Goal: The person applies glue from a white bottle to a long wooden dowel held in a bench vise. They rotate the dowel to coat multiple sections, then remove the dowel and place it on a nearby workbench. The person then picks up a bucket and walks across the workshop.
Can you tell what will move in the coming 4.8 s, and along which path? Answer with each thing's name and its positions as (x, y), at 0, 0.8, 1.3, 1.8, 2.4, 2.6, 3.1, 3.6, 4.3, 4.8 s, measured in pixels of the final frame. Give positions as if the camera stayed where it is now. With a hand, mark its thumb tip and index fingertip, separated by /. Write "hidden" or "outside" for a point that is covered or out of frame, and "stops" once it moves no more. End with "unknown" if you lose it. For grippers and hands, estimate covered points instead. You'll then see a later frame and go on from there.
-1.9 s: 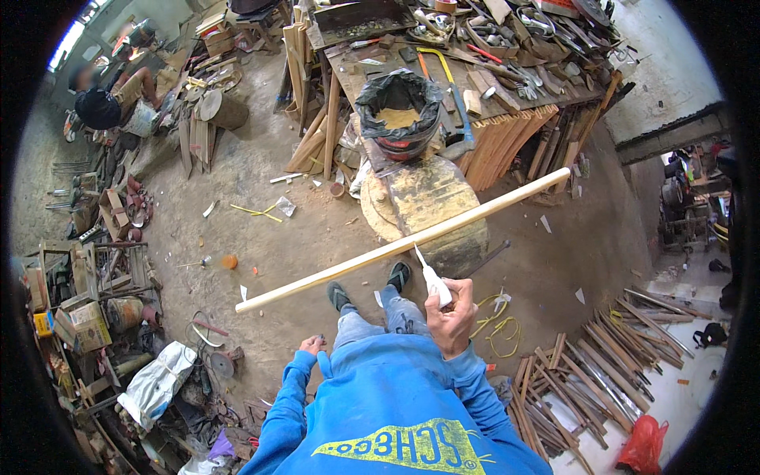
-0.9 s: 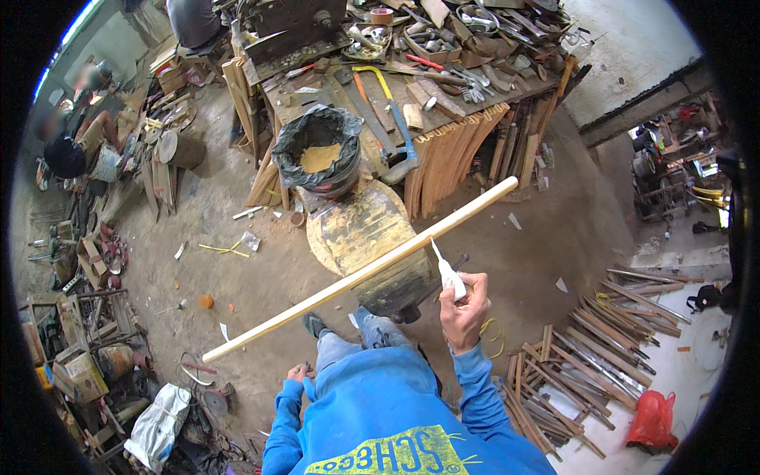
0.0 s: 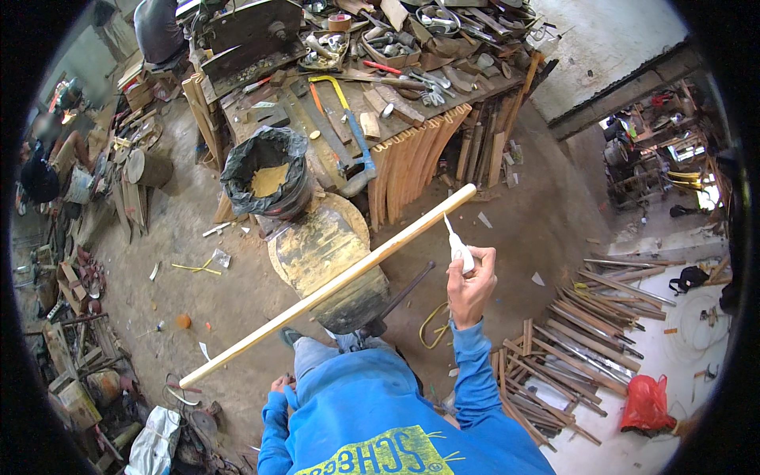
white glue bottle: (461, 252) (466, 203) hidden hidden hidden hidden hidden hidden hidden hidden
long pale wooden dowel: (335, 286) (335, 286) (319, 293) (320, 284) (307, 305) (311, 288) (333, 278) (332, 274) (333, 281) (313, 296)
dark metal vise handle: (406, 292) hidden hidden (430, 299) (354, 354) (354, 354) (357, 320) (398, 297) (385, 344) (385, 344)
left hand: (286, 373)/(292, 375) (286, 377)/(289, 376) (254, 356)/(236, 340) (303, 305)/(303, 306) (259, 365)/(270, 343) (278, 342)/(277, 313) (303, 309)/(301, 301) (303, 306)/(300, 300) (234, 353)/(230, 350) (278, 418)/(272, 416)
right hand: (459, 255)/(470, 252) (462, 209)/(478, 206) (404, 260)/(405, 256) (451, 283)/(439, 293) (359, 313)/(335, 304) (379, 274)/(359, 266) (355, 314)/(346, 312) (404, 283)/(413, 267) (320, 181)/(318, 176) (306, 164)/(296, 157)

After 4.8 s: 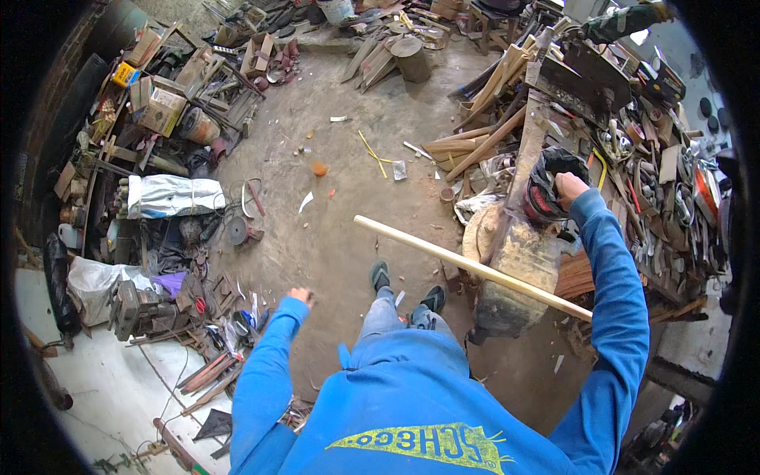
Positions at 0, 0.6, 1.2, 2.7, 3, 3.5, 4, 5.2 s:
long pale wooden dowel: (477, 268) (477, 268) (477, 268) (477, 268) (477, 268) (477, 268) (493, 279) (488, 276)
left hand: (313, 300)/(311, 293) (349, 347)/(350, 341) (346, 345)/(346, 339) (324, 294)/(325, 291) (324, 308)/(326, 304) (332, 275)/(336, 270) (469, 257)/(485, 251) (455, 276)/(475, 259)
right hand: (560, 200)/(559, 188) (521, 279)/(524, 273) (477, 272)/(479, 266) (398, 272)/(419, 244) (332, 253)/(328, 225) (524, 307)/(549, 296) (581, 202)/(592, 190) (528, 270)/(548, 256)

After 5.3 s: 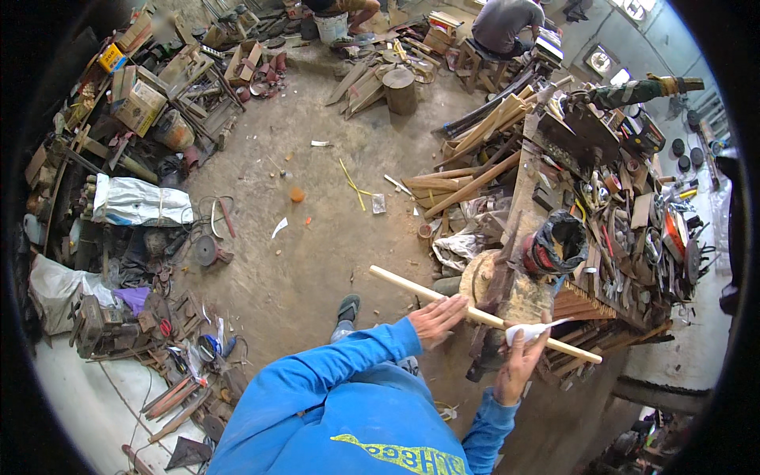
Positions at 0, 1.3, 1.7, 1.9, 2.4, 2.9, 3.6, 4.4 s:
white glue bottle: (526, 332) (369, 310) (370, 311) (377, 314) (402, 328) (432, 341) (476, 358) (524, 373)
left hand: (446, 327)/(467, 307) (287, 323)/(288, 319) (288, 317)/(291, 315) (288, 321)/(291, 320) (294, 319)/(297, 319) (301, 320)/(304, 321) (315, 324)/(319, 325) (354, 338)/(355, 338)
right hand: (523, 330)/(537, 318) (362, 312)/(378, 311) (363, 314)/(378, 313) (369, 316)/(384, 315) (394, 328)/(409, 329) (426, 339)/(439, 343) (469, 356)/(480, 359) (519, 372)/(526, 377)

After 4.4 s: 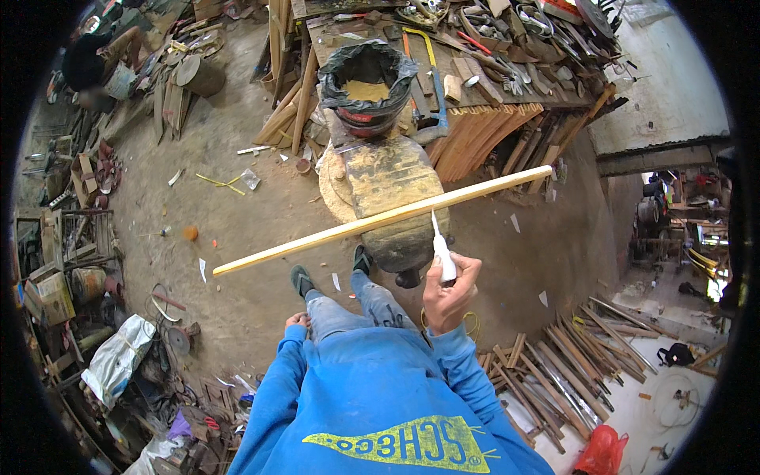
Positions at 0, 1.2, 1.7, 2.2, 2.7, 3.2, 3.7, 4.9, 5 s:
white glue bottle: (444, 258) (199, 261) (321, 275) (350, 303) (368, 297) (374, 293) (507, 228) (538, 221) (543, 219)
left hand: (306, 313)/(309, 311) (194, 259)/(184, 235) (315, 274)/(291, 253) (347, 300)/(317, 281) (365, 299)/(336, 280) (372, 292)/(344, 273) (503, 226)/(503, 218) (479, 251)/(477, 249) (479, 251)/(477, 249)
right hand: (436, 261)/(452, 259) (366, 77)/(370, 74) (518, 183)/(520, 177) (544, 175)/(544, 168) (512, 185)/(508, 180) (506, 215)/(504, 182) (534, 235)/(527, 221) (533, 228)/(543, 220) (539, 224)/(549, 217)

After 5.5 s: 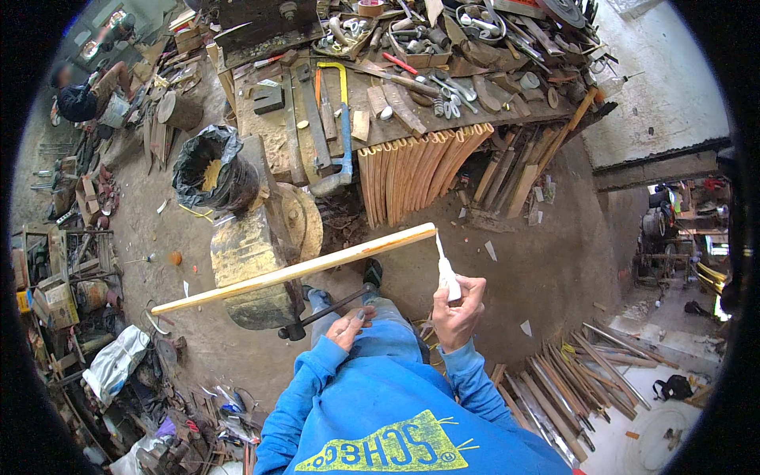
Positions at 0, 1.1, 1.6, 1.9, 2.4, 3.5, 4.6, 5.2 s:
white glue bottle: (448, 279) (255, 320) (243, 355) (250, 351) (248, 343) (245, 358) (254, 338) (257, 344)
left hand: (359, 315)/(372, 310) (254, 324)/(252, 302) (241, 359)/(232, 341) (244, 352)/(239, 336) (242, 346)/(237, 328) (242, 361)/(232, 346) (247, 340)/(243, 323) (253, 345)/(245, 327)
right hand: (443, 284)/(458, 279) (235, 190)/(233, 184) (216, 160)/(219, 150) (360, 234)/(364, 227) (428, 225)/(426, 220) (214, 164)/(216, 158) (375, 252)/(374, 245) (446, 229)/(445, 220)

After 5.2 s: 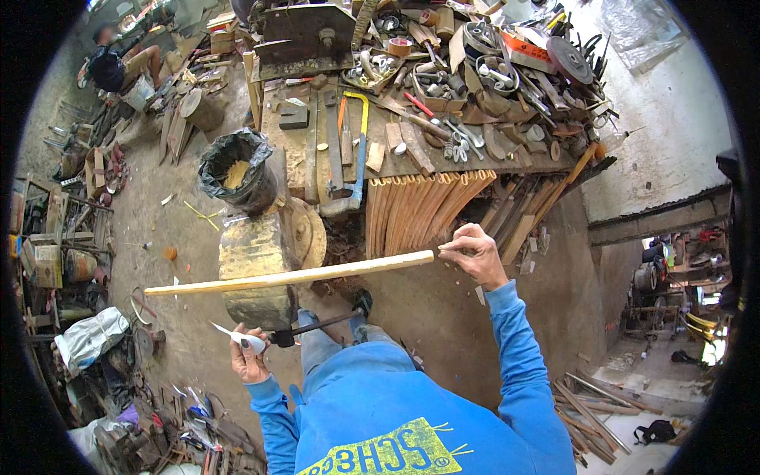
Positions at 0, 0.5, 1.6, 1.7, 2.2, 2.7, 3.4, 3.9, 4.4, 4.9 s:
white glue bottle: (247, 342) (252, 339) (187, 319) (189, 323) (294, 325) (310, 319) (183, 324) (181, 341) (183, 324) (188, 325)
left hand: (244, 342)/(238, 324) (249, 340)/(242, 322) (185, 321)/(187, 304) (187, 326)/(193, 309) (238, 342)/(245, 319) (259, 358)/(248, 317) (180, 328)/(186, 312) (177, 341)/(177, 326) (180, 325)/(181, 308) (182, 326)/(184, 309)
right hand: (443, 258)/(443, 249) (356, 277)/(354, 266) (245, 329)/(234, 305) (215, 347)/(204, 319) (286, 330)/(302, 320) (302, 328)/(317, 316) (238, 182)/(243, 175) (239, 170)/(249, 164) (295, 283)/(299, 279) (331, 280)/(327, 265)

